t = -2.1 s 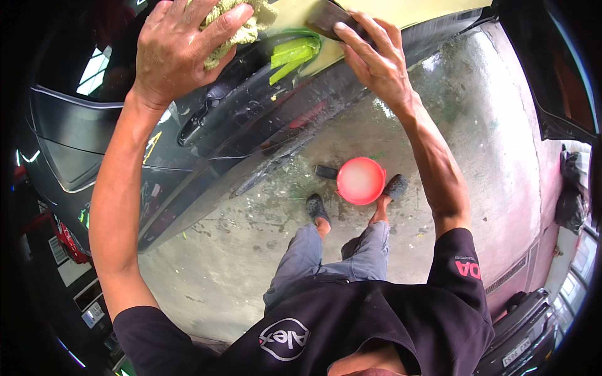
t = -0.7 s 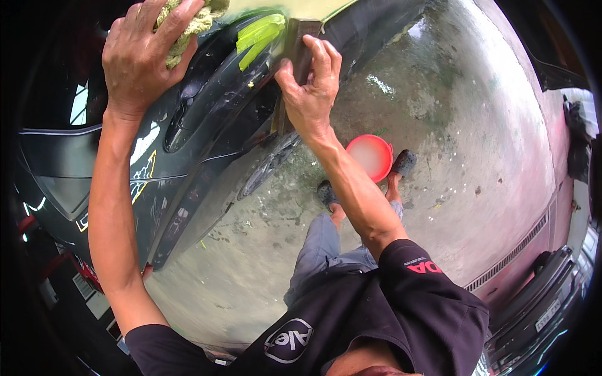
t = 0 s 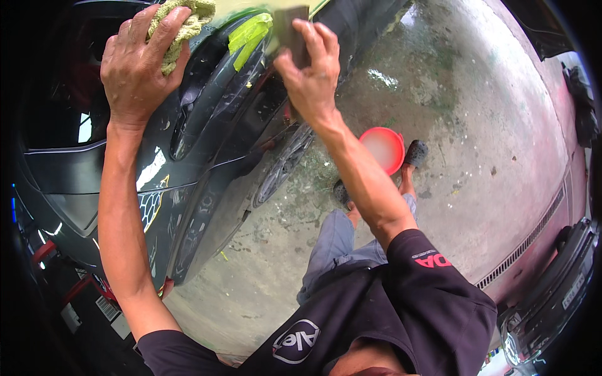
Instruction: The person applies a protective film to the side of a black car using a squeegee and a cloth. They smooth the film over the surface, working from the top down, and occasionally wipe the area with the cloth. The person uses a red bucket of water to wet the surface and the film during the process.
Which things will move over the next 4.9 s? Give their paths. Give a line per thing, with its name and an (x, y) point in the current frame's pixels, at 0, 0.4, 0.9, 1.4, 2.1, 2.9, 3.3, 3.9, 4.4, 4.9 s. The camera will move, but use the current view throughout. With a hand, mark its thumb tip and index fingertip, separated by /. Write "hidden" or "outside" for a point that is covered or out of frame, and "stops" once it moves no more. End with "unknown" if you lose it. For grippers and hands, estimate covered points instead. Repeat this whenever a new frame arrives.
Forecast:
yellow-green cloth: (183, 26) (184, 27) (181, 37) (182, 41) (174, 52) (167, 67) (168, 60) (174, 40) (171, 42) (171, 24)
long dark sanding block (squeegee): (293, 52) (300, 19) outside (303, 6) outside outside outside outside outside outside
left hand: (175, 37)/(189, 5) (174, 40)/(189, 7) (174, 45)/(189, 7) (186, 30)/(179, 11) (187, 31)/(182, 6) (171, 27)/(166, 8) (171, 29)/(167, 7) (175, 27)/(173, 3) (174, 32)/(169, 8) (166, 49)/(173, 8)
right hand: (284, 57)/(297, 27) (297, 33)/(293, 5) (300, 13)/outside (316, 18)/(293, 5) (320, 6)/outside outside (279, 6)/(242, 6) (275, 14)/(235, 12) (268, 18)/(230, 20) outside

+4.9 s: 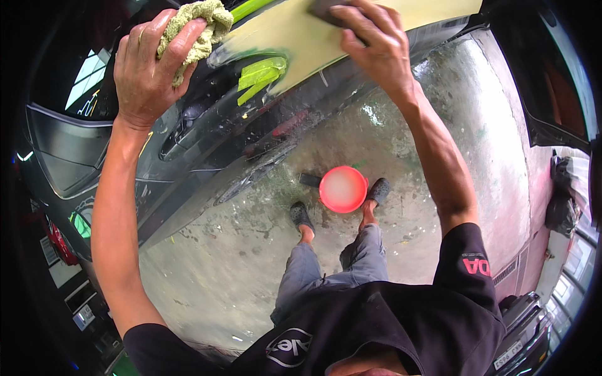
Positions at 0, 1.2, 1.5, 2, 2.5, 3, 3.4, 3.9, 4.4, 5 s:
yellow-green cloth: (198, 33) (193, 27) (190, 26) (195, 24) (191, 22) (195, 24) (194, 31) (247, 3) (404, 38) (384, 147)
long dark sanding block (squeegee): (337, 13) (333, 21) (351, 31) (307, 39) (348, 43) (301, 67) (300, 74) (341, 111) (438, 92) (354, 123)
left hand: (185, 52)/(204, 22) (185, 43)/(203, 15) (186, 43)/(206, 14) (191, 38)/(209, 13) (187, 38)/(205, 12) (187, 38)/(207, 14) (186, 48)/(217, 20) (261, 27)/(261, 15) (415, 49)/(426, 35) (376, 125)/(382, 127)
right hand: (349, 32)/(339, 5) (321, 22)/outside (321, 31)/(329, 4) (302, 53)/(314, 35) (337, 31)/(356, 15) (285, 81)/(305, 63) (290, 80)/(312, 61) (338, 100)/(356, 84) (446, 80)/(458, 67) (378, 131)/(364, 83)

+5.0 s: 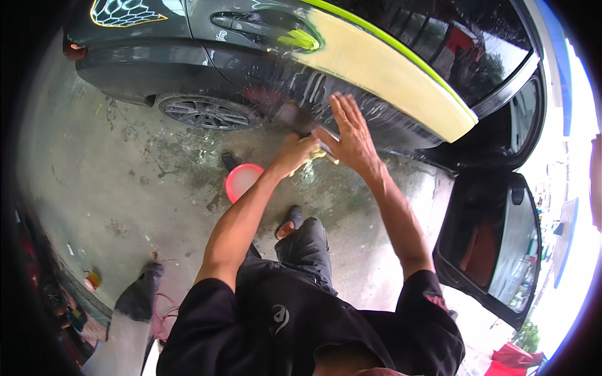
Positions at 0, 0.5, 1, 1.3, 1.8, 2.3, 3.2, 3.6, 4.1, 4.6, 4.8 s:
yellow-green cloth: (310, 156) (313, 176) (347, 183) (344, 191) (383, 179) (414, 178) (304, 195) (264, 199) (252, 171) (270, 172) (283, 138)
long dark sanding block (squeegee): (306, 124) (303, 158) (336, 168) (331, 178) (372, 167) (405, 167) (297, 188) (279, 185) (280, 237) (287, 228) (282, 203)
left hand: (318, 136)/(320, 144) (306, 159)/(305, 157) (341, 167)/(342, 171) (334, 177)/(336, 177) (377, 167)/(374, 165) (412, 167)/(406, 164) (305, 189)/(299, 186) (286, 193)/(268, 186) (282, 232)/(278, 231) (280, 224)/(272, 228) (276, 200)/(261, 204)
right hand: (320, 129)/(337, 97) (317, 40)/(305, 21) (390, 102)/(385, 72) (334, 72)/(321, 40) (407, 107)/(402, 82) (436, 124)/(434, 105) (293, 172)/(299, 195) (272, 183)/(264, 188) (253, 184)/(246, 174) (265, 155)/(258, 160) (301, 107)/(269, 123)

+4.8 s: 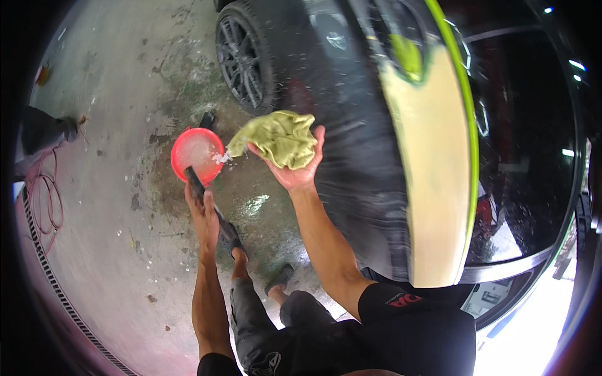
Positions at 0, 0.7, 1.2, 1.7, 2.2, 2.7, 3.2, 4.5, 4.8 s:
yellow-green cloth: (280, 139) (531, 119) (541, 142) (540, 141) (541, 143) (540, 142) (539, 141) (540, 138) (541, 144)
long dark sanding block (squeegee): (209, 202) (424, 159) (430, 155) (422, 98) (419, 124) (427, 129) (420, 89) (416, 91) (441, 171)
left hand: (207, 193)/(190, 182) (437, 158)/(435, 139) (440, 157)/(437, 137) (433, 90)/(418, 64) (430, 112)/(413, 86) (436, 109)/(423, 84) (434, 71)/(415, 45) (434, 61)/(411, 38) (451, 155)/(445, 129)
right hand: (328, 129)/(285, 111) (536, 133)/(538, 112) (546, 154)/(552, 139) stops

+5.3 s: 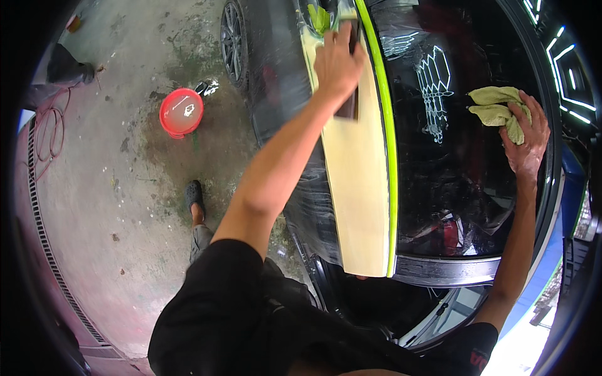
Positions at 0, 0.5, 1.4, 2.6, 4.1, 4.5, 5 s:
long dark sanding block (squeegee): (348, 70) (346, 110) (334, 117) (342, 104) (358, 106) (350, 99) (336, 76)
left hand: (360, 47)/(345, 25) (356, 90)/(336, 67) (341, 99)/(322, 77) (356, 93)/(343, 66) (372, 74)/(352, 48) (362, 67)/(343, 45) (351, 62)/(335, 40)

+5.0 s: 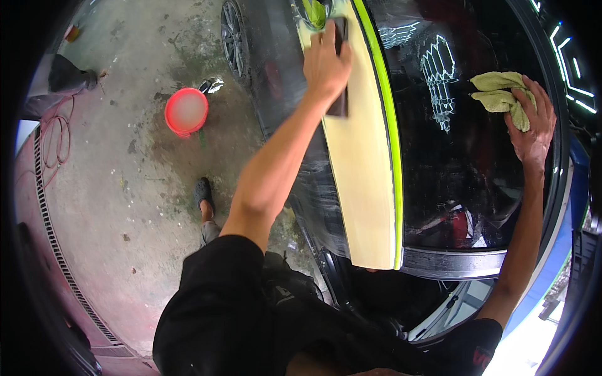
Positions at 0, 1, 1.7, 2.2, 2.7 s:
yellow-green cloth: (501, 95) (509, 92) (497, 88) (329, 48) (349, 171)
long dark sanding block (squeegee): (337, 68) (341, 72) (347, 166) (209, 163) (243, 202)
left hand: (352, 53)/(334, 31) (358, 59)/(341, 38) (354, 160)/(349, 134) (206, 146)/(193, 137) (231, 186)/(218, 177)
right hand: (516, 113)/(518, 90) (518, 104)/(520, 84) (506, 98)/(502, 70) (329, 57)/(339, 39) (348, 179)/(346, 171)

